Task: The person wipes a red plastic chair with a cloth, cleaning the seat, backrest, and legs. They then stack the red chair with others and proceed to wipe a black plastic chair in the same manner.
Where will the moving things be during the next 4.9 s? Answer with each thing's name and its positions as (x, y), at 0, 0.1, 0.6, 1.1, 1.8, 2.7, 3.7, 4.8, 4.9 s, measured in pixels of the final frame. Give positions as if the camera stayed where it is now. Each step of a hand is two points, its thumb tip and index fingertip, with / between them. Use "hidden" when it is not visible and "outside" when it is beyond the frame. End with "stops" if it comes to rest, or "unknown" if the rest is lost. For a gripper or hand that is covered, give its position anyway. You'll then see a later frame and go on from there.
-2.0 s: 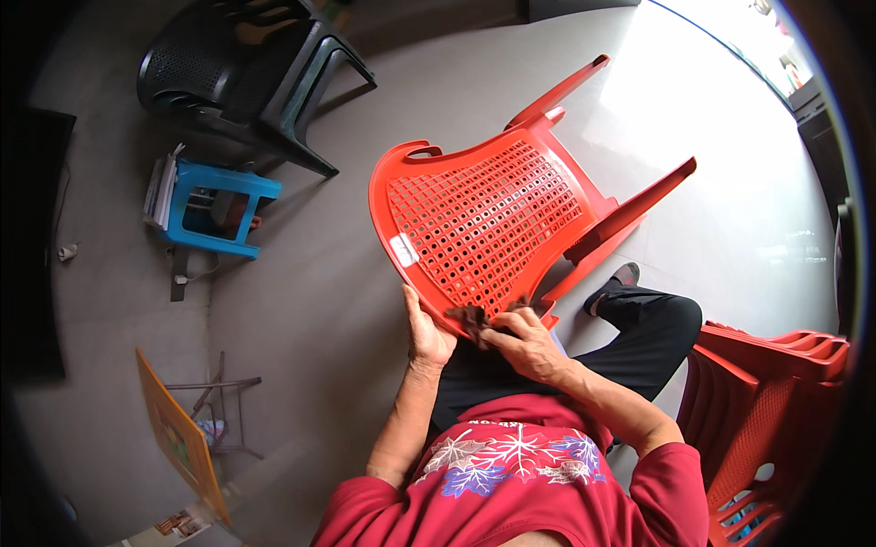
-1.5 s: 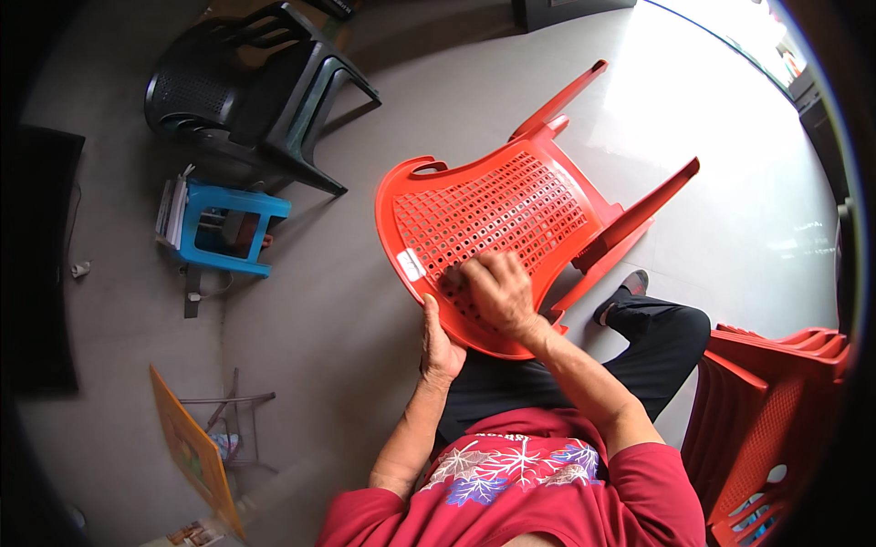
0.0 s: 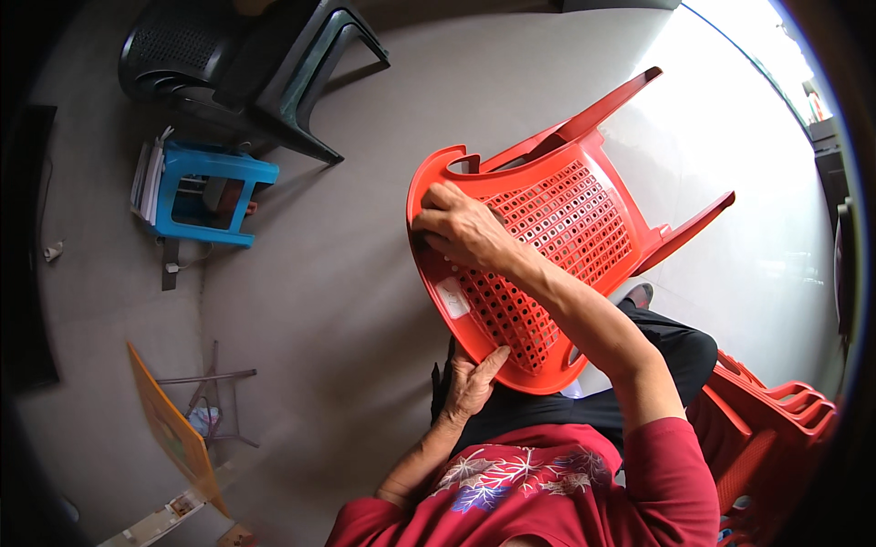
red plastic chair: (550, 239) (556, 235) (554, 243) (539, 256) (552, 243) (559, 241) (550, 248) (559, 225) (559, 228)
dark brown cloth: (427, 235) (421, 200) (433, 255) (537, 174) (502, 311) (437, 219) (614, 196) (600, 151) (614, 171)
left hand: (505, 350)/(496, 321) (506, 351)/(495, 321) (504, 352)/(496, 324) (503, 352)/(498, 325) (506, 353)/(489, 312) (516, 355)/(505, 317) (481, 335)/(467, 315) (562, 340)/(578, 291) (562, 337)/(578, 290)
right hand: (432, 232)/(422, 226) (428, 199)/(421, 193) (441, 268)/(427, 262) (557, 168)/(554, 162) (523, 351)/(519, 330) (439, 247)/(440, 241) (630, 213)/(629, 199) (599, 177)/(591, 164) (613, 201)/(609, 191)

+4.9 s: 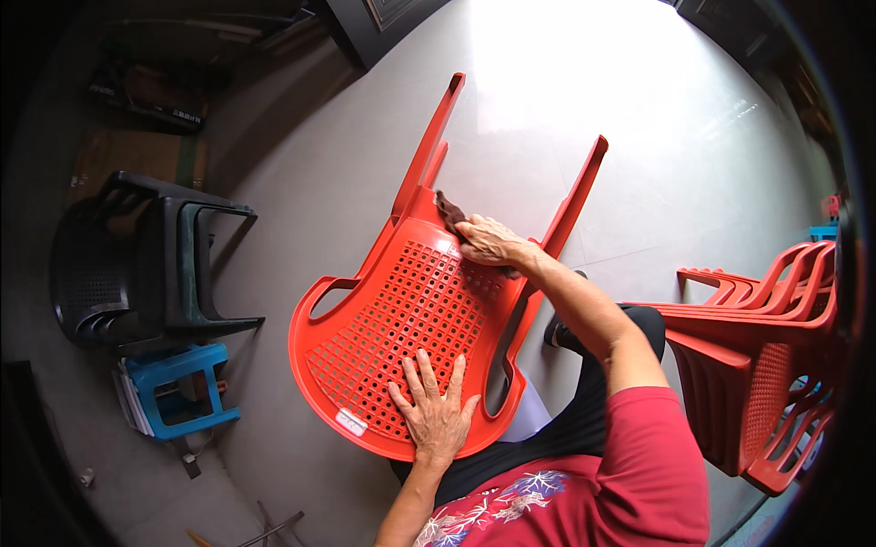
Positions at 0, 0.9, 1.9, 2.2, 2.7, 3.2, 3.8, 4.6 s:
red plastic chair: (418, 315) (414, 316) (425, 316) (421, 316) (413, 335) (449, 303) (521, 284) (518, 349)
dark brown cloth: (453, 216) (479, 260) (586, 216) (464, 221) (468, 251) (311, 316) (380, 266) (399, 382)
left hand: (477, 399)/(461, 358) (477, 399)/(459, 359) (477, 410)/(465, 366) (478, 406)/(460, 364) (301, 345)/(323, 332) (302, 336)/(313, 325) (318, 325)/(331, 296) (417, 450)/(412, 417)
right hand: (466, 245)/(461, 235) (495, 284)/(497, 274) (550, 233)/(562, 234) (484, 246)/(484, 232) (415, 253)/(420, 247) (331, 345)/(326, 330) (391, 325)/(383, 300) (402, 408)/(386, 385)

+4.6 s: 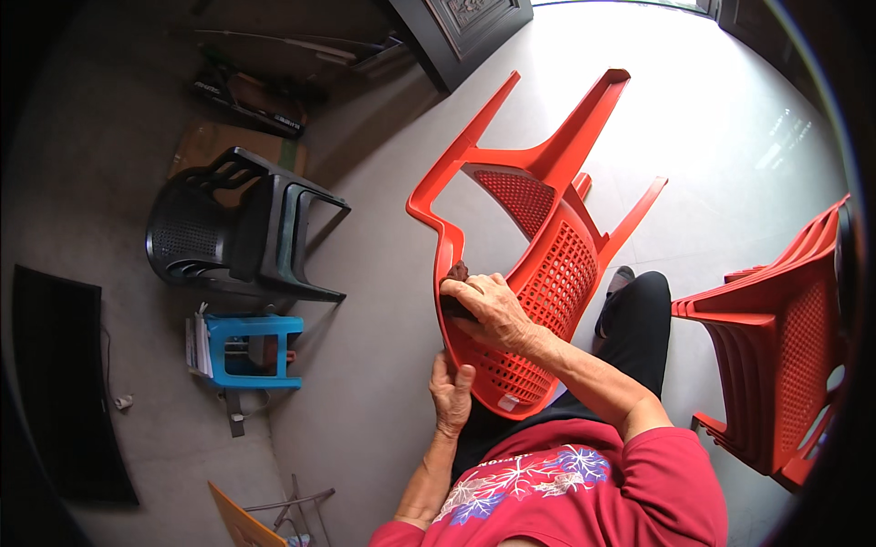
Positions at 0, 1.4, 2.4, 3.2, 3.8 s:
red plastic chair: (550, 280) (577, 256) (577, 256) (573, 269) (566, 281)
dark brown cloth: (454, 294) (541, 285) (633, 93) (594, 122) (532, 199)
left hand: (460, 358)/(461, 337) (481, 307)/(479, 284) (464, 303)/(488, 289) (473, 306)/(494, 289) (473, 305)/(494, 289)
right hand: (454, 322)/(444, 291) (551, 298)/(546, 284) (623, 104)/(632, 88) (612, 125)/(609, 117) (556, 221)/(547, 207)

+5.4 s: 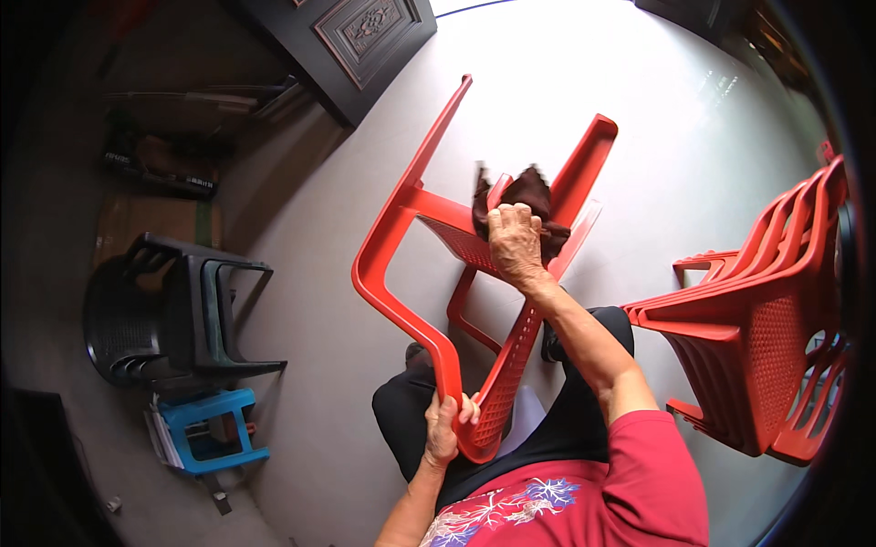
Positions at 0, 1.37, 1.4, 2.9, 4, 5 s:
dark brown cloth: (520, 200) (464, 368) (467, 370) (454, 375) (485, 210) (475, 217)
left hand: (443, 396)/(461, 382) (452, 404)/(461, 385) (452, 404)/(459, 384) (421, 400)/(451, 366) (417, 329)/(441, 336) (417, 332)/(444, 339)
right hand: (492, 228)/(494, 214) (481, 392)/(470, 387) (479, 393)/(468, 387) (457, 396)/(463, 362) (495, 200)/(486, 189) (487, 240)/(484, 228)

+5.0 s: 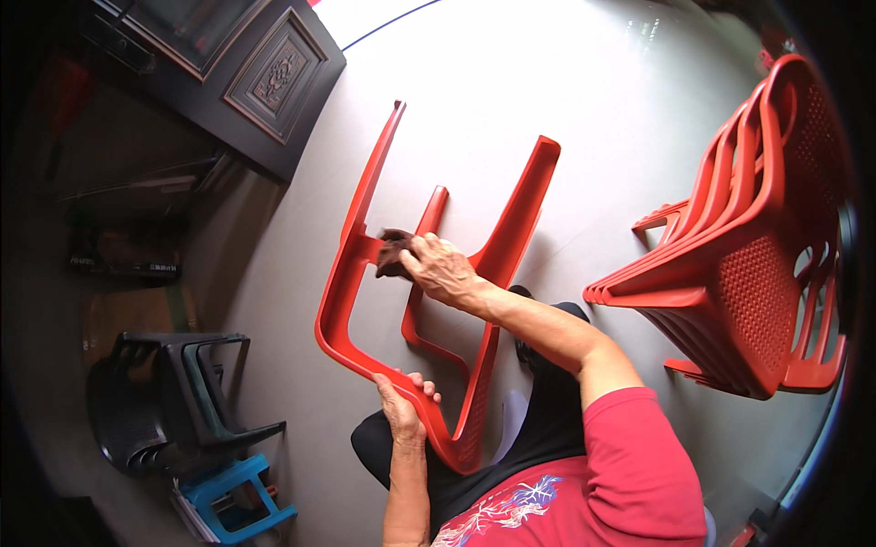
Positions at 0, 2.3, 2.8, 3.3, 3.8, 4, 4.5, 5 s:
red plastic chair: (485, 358) (421, 310) (399, 267) (376, 227) (387, 214) (390, 215) (390, 216) (387, 199)
dark brown cloth: (396, 253) (435, 247) (448, 138) (634, 134) (529, 250) (527, 267) (536, 270) (540, 266)
left hand: (369, 377)/(398, 376) (347, 385)/(295, 378) (410, 367)/(396, 350) (384, 399)/(375, 393) (369, 408)/(360, 398) (360, 416)/(350, 403) (329, 401)/(319, 389) (304, 361)/(291, 345)
right hand: (413, 272)/(408, 261) (465, 273)/(455, 250) (485, 155)/(477, 114) (583, 174)/(601, 163) (504, 246)/(533, 230) (507, 255)/(530, 243) (514, 257)/(530, 256) (515, 259)/(531, 266)

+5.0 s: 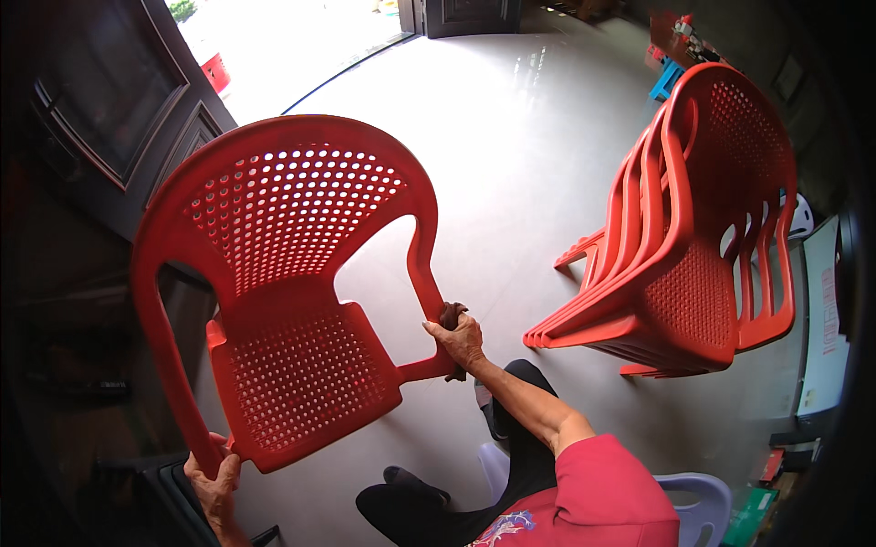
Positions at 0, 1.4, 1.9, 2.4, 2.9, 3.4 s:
red plastic chair: (281, 298) (202, 376) (228, 348) (270, 319) (364, 279) (421, 275)
dark brown cloth: (453, 325) (350, 537) outside (431, 543) (511, 412) (538, 378)
left hand: (232, 454)/(221, 440) (163, 362)/(178, 359) (183, 354)/(202, 348) (199, 362)/(220, 353) (277, 332)/(288, 326) (322, 319)/(328, 316)
right hand: (425, 325)/(446, 327) (329, 497)/(367, 498) (378, 529)/(412, 532) (414, 522)/(450, 525) (495, 398)/(503, 402) (515, 369)/(528, 388)

